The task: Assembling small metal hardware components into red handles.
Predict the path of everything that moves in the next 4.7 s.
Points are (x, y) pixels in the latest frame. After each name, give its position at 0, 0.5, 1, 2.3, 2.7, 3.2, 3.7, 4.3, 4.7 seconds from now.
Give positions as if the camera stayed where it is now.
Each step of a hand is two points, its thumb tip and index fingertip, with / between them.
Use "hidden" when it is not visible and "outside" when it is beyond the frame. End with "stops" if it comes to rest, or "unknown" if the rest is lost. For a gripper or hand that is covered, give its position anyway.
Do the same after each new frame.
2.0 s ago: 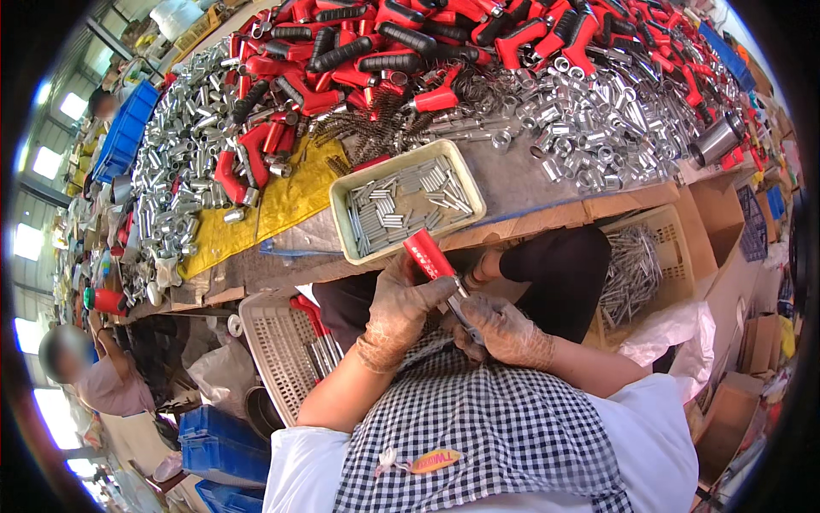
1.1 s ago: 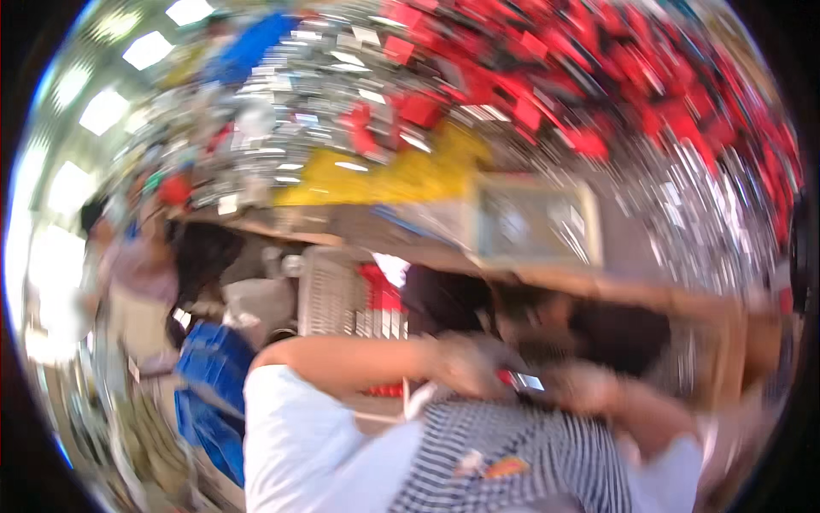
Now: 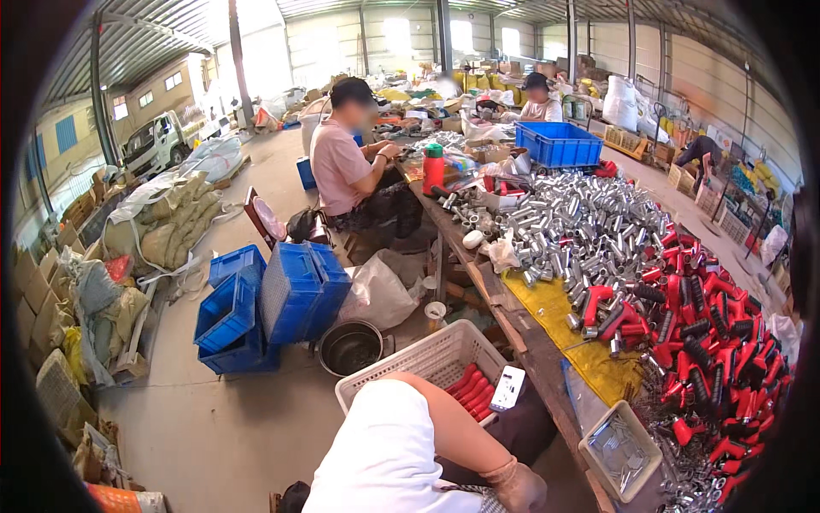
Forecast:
steel barrel with red sleeve: hidden (542, 511) outside hidden hidden hidden outside outside outside
left hand: outside/(521, 510) (523, 509)/(534, 501) (539, 496)/(555, 495) outside/(525, 512) outside/(516, 505) outside/(502, 507) outside outside/(519, 512) outside/(513, 509)
right hand: (541, 507)/(547, 492) outside/(555, 503) outside outside/(525, 497) (516, 501)/(519, 484) (518, 484)/(521, 468) outside outside outside

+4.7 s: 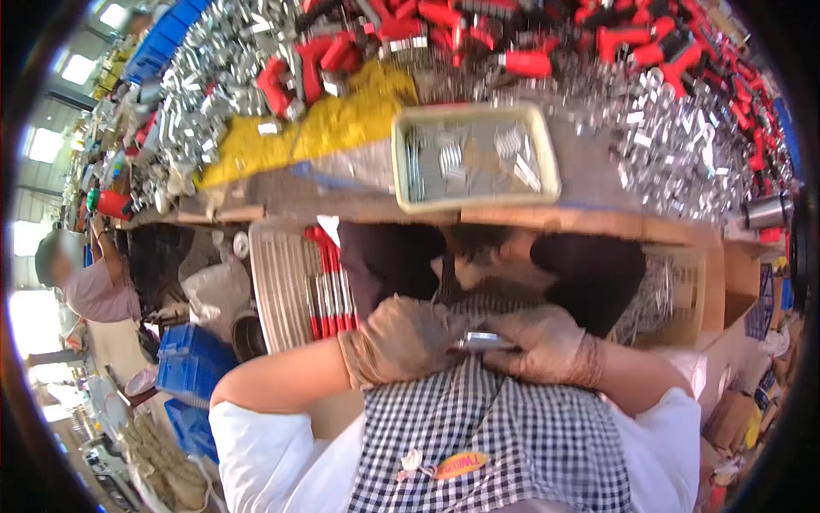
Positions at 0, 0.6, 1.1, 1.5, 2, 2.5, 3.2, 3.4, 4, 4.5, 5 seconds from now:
steel barrel with red sleeve: (477, 340) (479, 326) (471, 332) (466, 328) (486, 325) (489, 334) (482, 343) (480, 345) (486, 335) (485, 338) (471, 339)
left hand: (453, 360)/(451, 335) (466, 328)/(461, 319) (453, 340)/(449, 328) (452, 338)/(450, 319) (455, 342)/(457, 317) (454, 336)/(453, 322) (438, 333)/(448, 317) (433, 334)/(445, 324) (445, 336)/(460, 312) (453, 351)/(452, 329) (452, 356)/(457, 330)
right hand: (489, 363)/(492, 333) (478, 342)/(473, 340) (485, 352)/(482, 348) (485, 346)/(483, 345) (508, 348)/(504, 323) (502, 358)/(511, 349) (503, 367)/(512, 348) (506, 370)/(521, 353) (498, 361)/(500, 340) (495, 357)/(503, 351) (494, 349)/(495, 352)

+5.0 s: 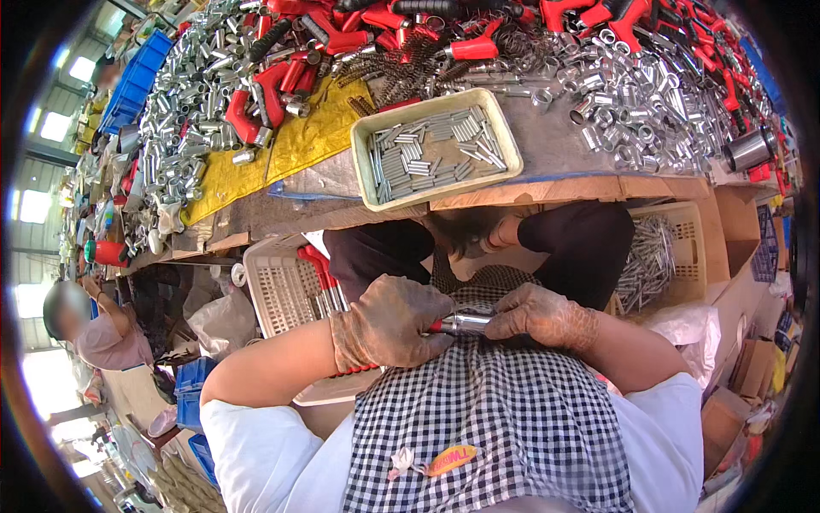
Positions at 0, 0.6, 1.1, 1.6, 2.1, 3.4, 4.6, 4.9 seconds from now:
steel barrel with red sleeve: (461, 323) (474, 320) (483, 315) (540, 250) (540, 253) (542, 213) (481, 268) (495, 267)
left hand: (443, 343)/(444, 316) (461, 337)/(454, 331) (471, 337)/(455, 320) (529, 311)/(530, 285) (542, 318)/(524, 309) (470, 223)/(545, 255) (473, 273)/(512, 259) (491, 287)/(486, 240)
right hand: (485, 330)/(489, 333) (504, 347)/(486, 300) (515, 331)/(503, 288) (618, 187)/(557, 156) (599, 170)/(540, 136) (581, 133)/(551, 115) (431, 199)/(405, 204) (459, 255)/(430, 213)

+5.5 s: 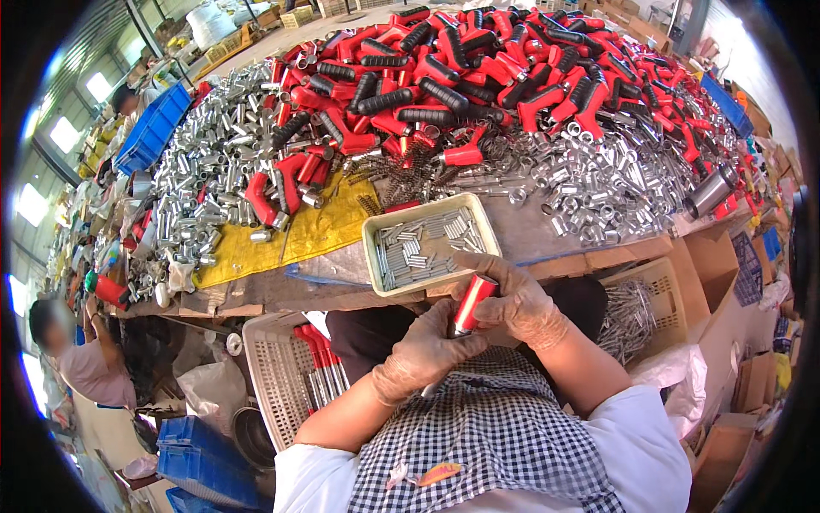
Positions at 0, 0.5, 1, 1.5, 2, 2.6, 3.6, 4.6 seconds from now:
steel barrel with red sleeve: (464, 321) (449, 328) (409, 322) (373, 306) (353, 308) (329, 313) (330, 311) (419, 341)
red and black pistol-grip handle: (287, 174) (287, 174) (287, 174) (287, 174) (287, 174) (287, 174) (362, 168) (494, 335)
dark coil spring: hidden hidden hidden hidden hidden (314, 284) (351, 277) hidden
left hand: (484, 331)/(480, 305) (464, 347)/(470, 342) (424, 340)/(431, 333) (395, 324)/(397, 314) (375, 314)/(377, 314) (349, 318)/(341, 301) (340, 314)/(328, 305) (404, 331)/(392, 327)
right hand: (483, 309)/(460, 266) (460, 315)/(447, 304) (429, 314)/(407, 283) (370, 218)/(379, 196) (374, 179)/(376, 166) (322, 299)/(303, 283) (371, 173)/(350, 158) (485, 355)/(472, 344)

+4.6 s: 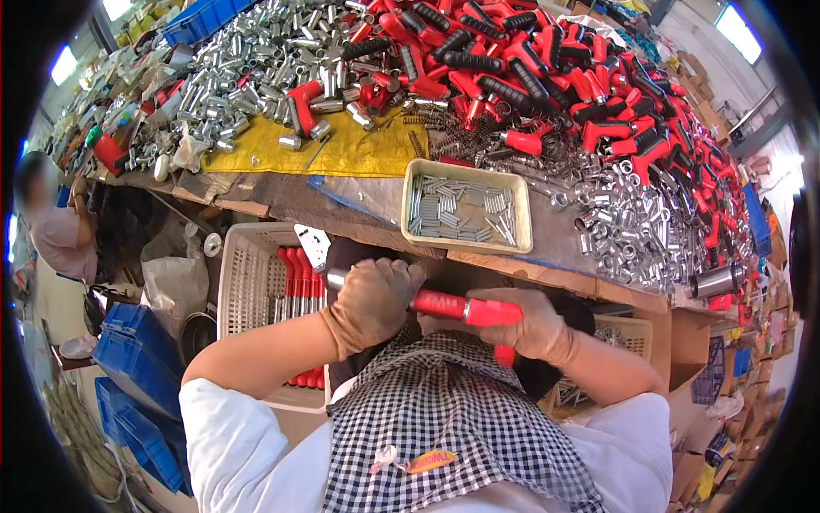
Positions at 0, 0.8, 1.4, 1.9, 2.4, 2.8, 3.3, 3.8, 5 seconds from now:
steel barrel with red sleeve: (420, 300) (426, 339) (415, 304) (390, 297) (370, 287) (345, 278) (291, 289) (392, 322) (373, 296)
red and black pistol-grip handle: (501, 319) (493, 323) (479, 324) (451, 314) (430, 314) (403, 306) (345, 321) hidden hidden
left hand: (407, 285)/(397, 277) (419, 347)/(412, 337) (405, 308)/(397, 298) (383, 299)/(375, 290) (327, 267)/(321, 250) (296, 253)/(290, 246) (226, 249)/(269, 246) (394, 344)/(424, 320) (390, 304)/(404, 292)
right hand: (484, 336)/(474, 321) (487, 334)/(466, 315) (468, 341)/(457, 329) (446, 328)/(425, 299) (421, 332)/(416, 293) (396, 327)/(388, 283) (383, 343)/(348, 301) (588, 225)/(596, 211) (405, 104)/(405, 101)

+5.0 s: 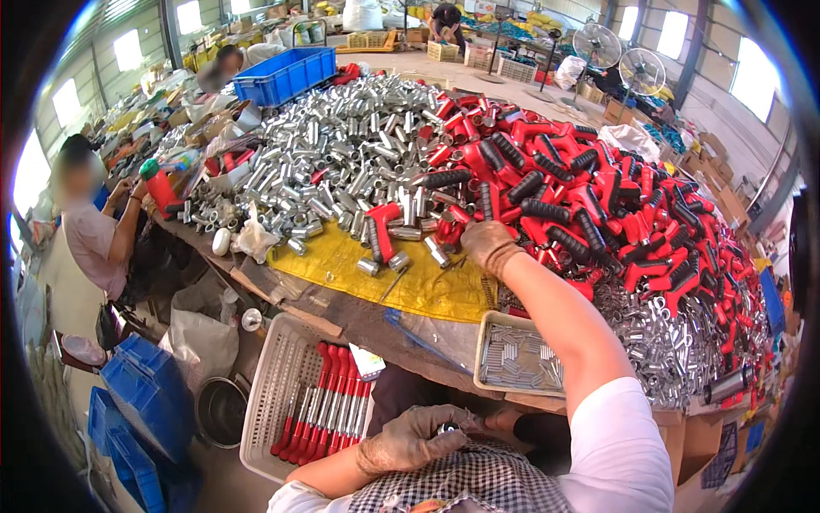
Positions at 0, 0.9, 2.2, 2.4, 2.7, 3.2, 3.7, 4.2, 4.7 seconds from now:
steel barrel with red sleeve: (447, 431) (395, 399) (493, 438) (505, 441) (500, 446) (494, 442) (506, 448) (490, 421) (508, 424)
short steel nozzle cap: (368, 265) hidden hidden (530, 444) (540, 453) (529, 437) (524, 425) (519, 415) (481, 407)
left hand: (464, 440)/(473, 429) (403, 408)/(409, 405) (514, 461)/(527, 441) (516, 455)/(510, 443) (516, 462)/(511, 443) (515, 462)/(512, 441) (523, 463)/(527, 436) (502, 433)/(493, 429) (508, 424)/(513, 426)
right hand: (475, 239)/(474, 234) (368, 292)/(351, 273) (524, 461)/(514, 445) (515, 442)/(527, 425) (528, 458)/(523, 413) (542, 446)/(539, 406) (527, 454)/(522, 431) (536, 455)/(534, 407) (542, 458)/(533, 453)

